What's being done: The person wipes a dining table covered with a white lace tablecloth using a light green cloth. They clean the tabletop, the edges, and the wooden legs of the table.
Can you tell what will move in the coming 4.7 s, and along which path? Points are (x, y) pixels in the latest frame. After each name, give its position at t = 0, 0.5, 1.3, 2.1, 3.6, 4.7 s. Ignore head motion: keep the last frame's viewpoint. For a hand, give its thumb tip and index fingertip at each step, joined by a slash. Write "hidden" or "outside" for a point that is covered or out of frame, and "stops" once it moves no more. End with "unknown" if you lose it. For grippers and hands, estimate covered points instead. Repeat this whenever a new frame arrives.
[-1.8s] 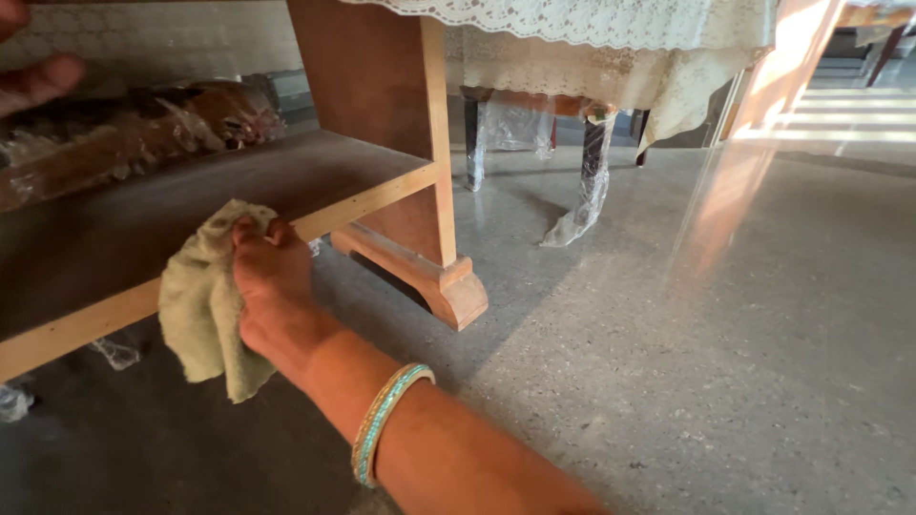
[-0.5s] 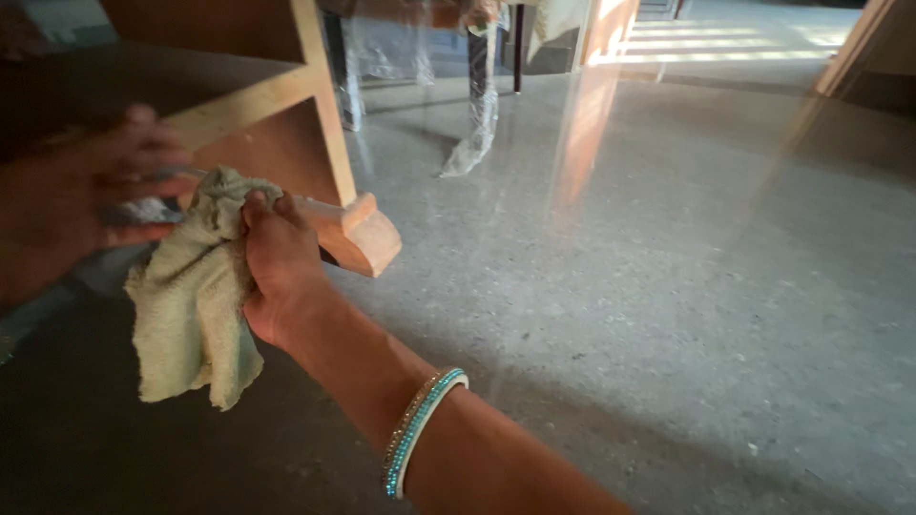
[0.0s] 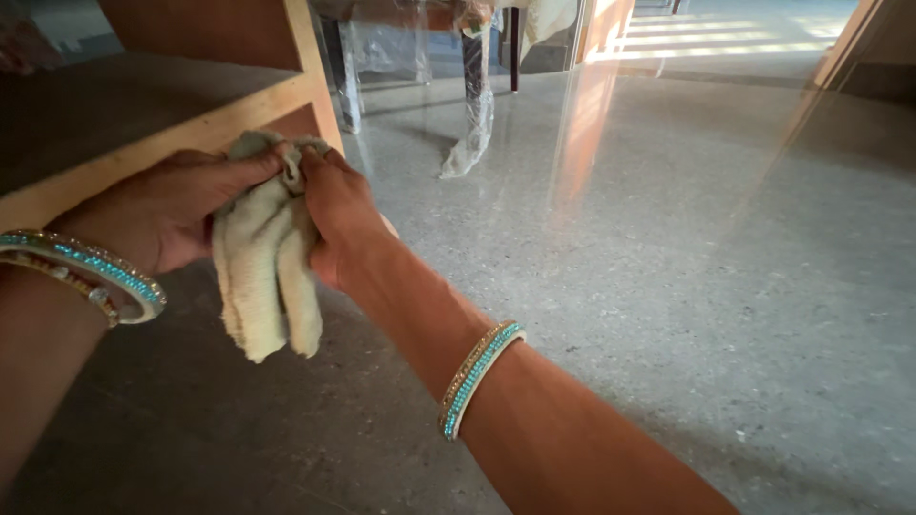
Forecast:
light green cloth: (268, 240) (69, 257) (115, 221) (57, 260) outside outside
left hand: (278, 154)/(288, 175) (80, 143)/(64, 143) (131, 179)/(103, 115) (78, 256)/(66, 195) outside outside
right hand: (306, 150)/(281, 152) (185, 132)/(196, 130) (148, 215)/(145, 217) (227, 251)/(218, 255) outside outside

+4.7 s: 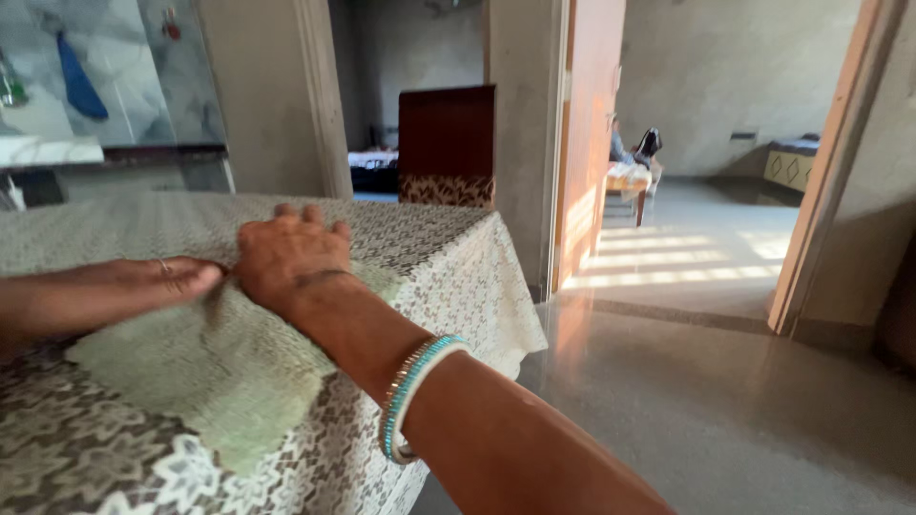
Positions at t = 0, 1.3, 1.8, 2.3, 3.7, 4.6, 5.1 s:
light green cloth: (222, 351) (26, 136) (99, 428) (73, 441) hidden hidden hidden
left hand: (207, 282)/(196, 279) outside outside/(31, 401) outside unknown
right hand: (242, 262)/(258, 251) (14, 115)/(83, 163) (56, 432)/(139, 355) outside/(81, 369) unknown

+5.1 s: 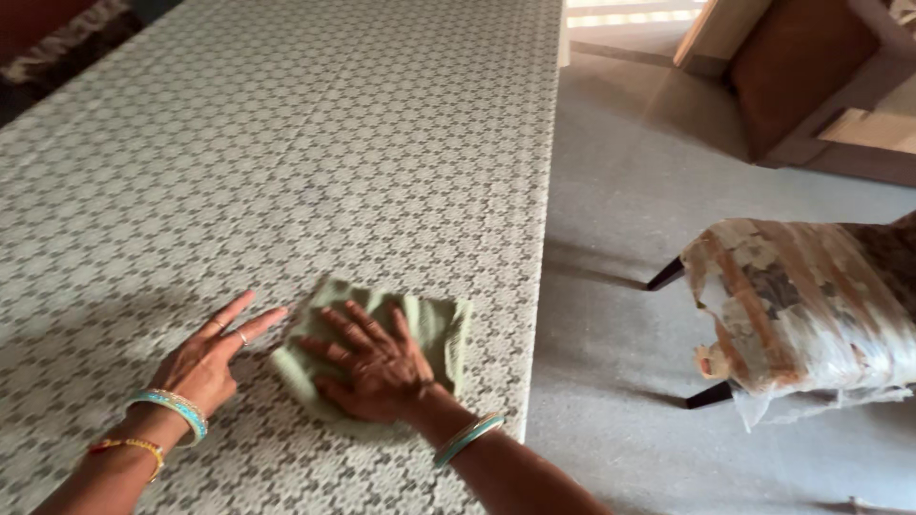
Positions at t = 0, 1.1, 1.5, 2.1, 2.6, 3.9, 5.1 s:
light green cloth: (372, 358) (317, 483) outside outside outside (68, 413) outside
left hand: (215, 371)/(277, 307) (196, 460)/(203, 384) (209, 443)/(203, 383) (109, 490)/(109, 430) (84, 455)/(113, 403) (146, 287)/(176, 253) (155, 300)/(205, 264)
right hand: (312, 386)/(296, 338) outside/(230, 448) outside (137, 501)/(183, 425) outside (17, 365)/(91, 309) outside/(3, 367)

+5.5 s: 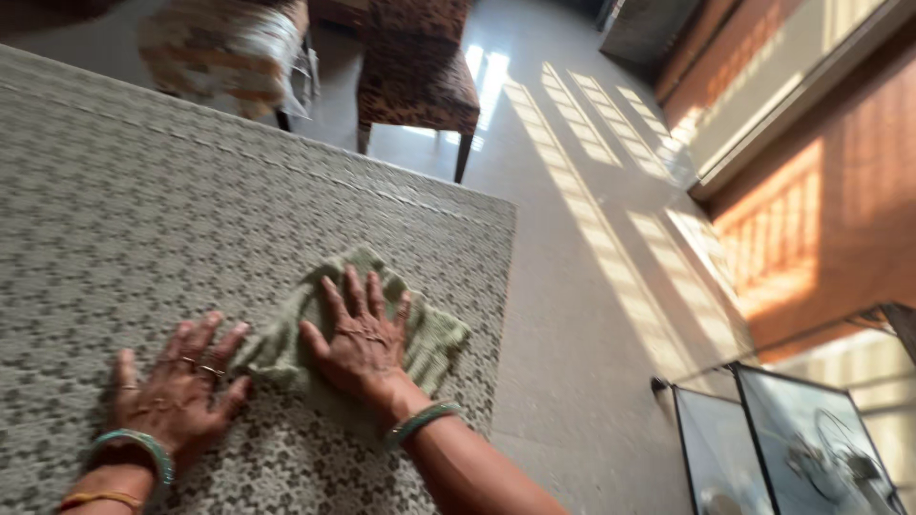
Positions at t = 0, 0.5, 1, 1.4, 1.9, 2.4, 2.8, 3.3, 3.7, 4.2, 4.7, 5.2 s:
light green cloth: (358, 340) (324, 407) (344, 363) (350, 447) (347, 342) (324, 397) (317, 338) (276, 357) (310, 452) (250, 437) outside (118, 472)
left hand: (246, 383)/(243, 328) (236, 354)/(248, 307) (228, 380)/(240, 307) (245, 391)/(216, 343) (226, 393)/(203, 342) (199, 384)/(174, 341) (195, 389)/(168, 347) (185, 387)/(139, 350) (184, 399)/(137, 366) outside outside outside
right hand: (305, 325)/(330, 275) (252, 423)/(264, 357) (281, 357)/(297, 302) (281, 471)/(279, 398) (287, 333)/(296, 281) (249, 432)/(230, 374) (245, 345)/(236, 295) (199, 384)/(184, 332) (227, 513)/(204, 457) (158, 456)/(153, 393) outside (11, 510)/outside

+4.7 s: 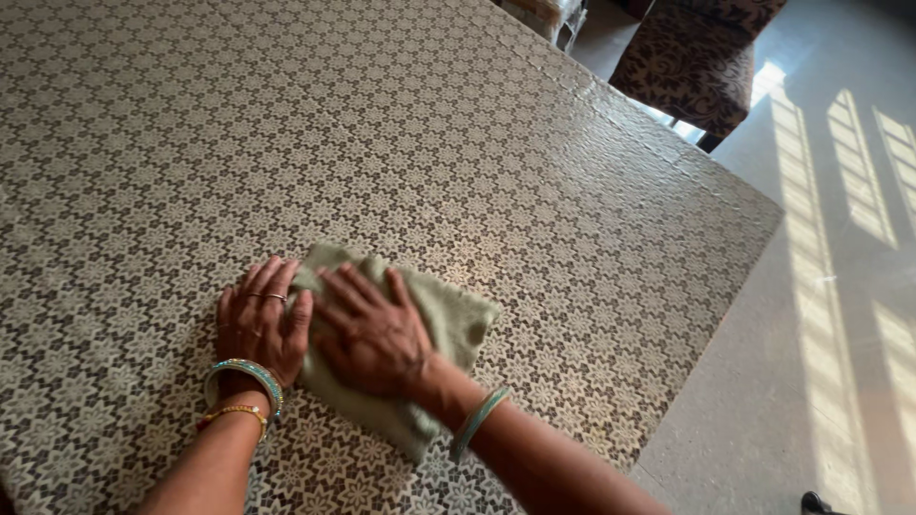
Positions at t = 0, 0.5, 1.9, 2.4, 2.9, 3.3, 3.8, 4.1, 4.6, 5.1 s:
light green cloth: (389, 343) (396, 277) (353, 325) (432, 273) (428, 320) (406, 343) (429, 303) (411, 305) (365, 233) (385, 226)
left hand: (304, 293)/(290, 260) (311, 301)/(282, 257) (317, 313)/(267, 260) (312, 322)/(272, 258) (308, 291)/(285, 261) (429, 285)/(405, 247) (418, 239)/(396, 193) (465, 269)/(437, 217) (410, 182)/(378, 147) (435, 180)/(375, 164)
right hand: (314, 337)/(308, 283) (343, 260)/(350, 208) (285, 362)/(262, 301) (398, 256)/(404, 208) (409, 274)/(422, 221) (440, 286)/(446, 259) (486, 193)/(491, 198) (477, 194)/(481, 170) (490, 167)/(482, 143) (500, 153)/(499, 129)

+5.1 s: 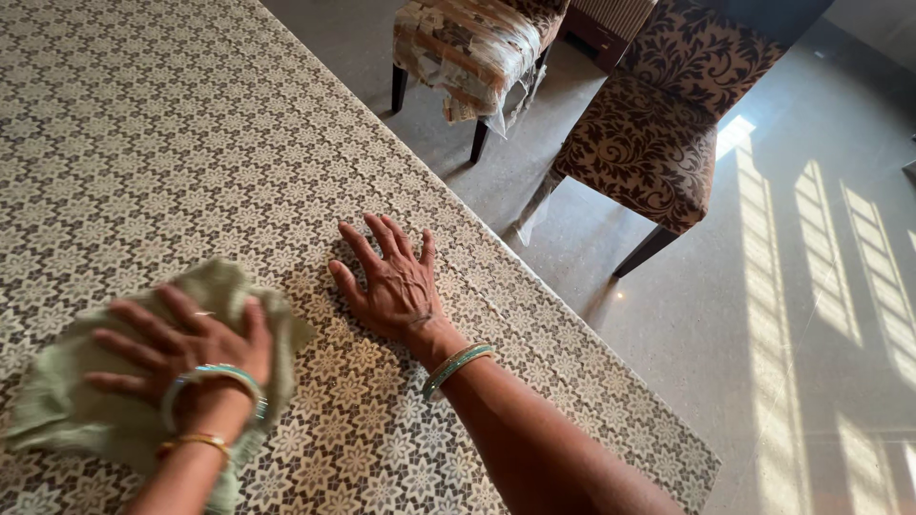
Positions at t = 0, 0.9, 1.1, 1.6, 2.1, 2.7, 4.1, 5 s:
light green cloth: (160, 379) (219, 290) (242, 306) (291, 323) (276, 280) (270, 295) (213, 247) (261, 268)
left hand: (251, 297)/(153, 280) (259, 218)/(155, 205) (325, 269)/(260, 228) (354, 311)/(341, 248) (350, 261)/(311, 208) (329, 265)/(293, 218) (255, 216)/(207, 178) (329, 279)/(281, 205)
right hand: (334, 265)/(343, 222) (343, 288)/(352, 235) (353, 288)/(362, 231) (381, 287)/(382, 239) (379, 278)/(392, 228) (367, 227)/(380, 193) (344, 241)/(352, 195) (333, 246)/(339, 194)

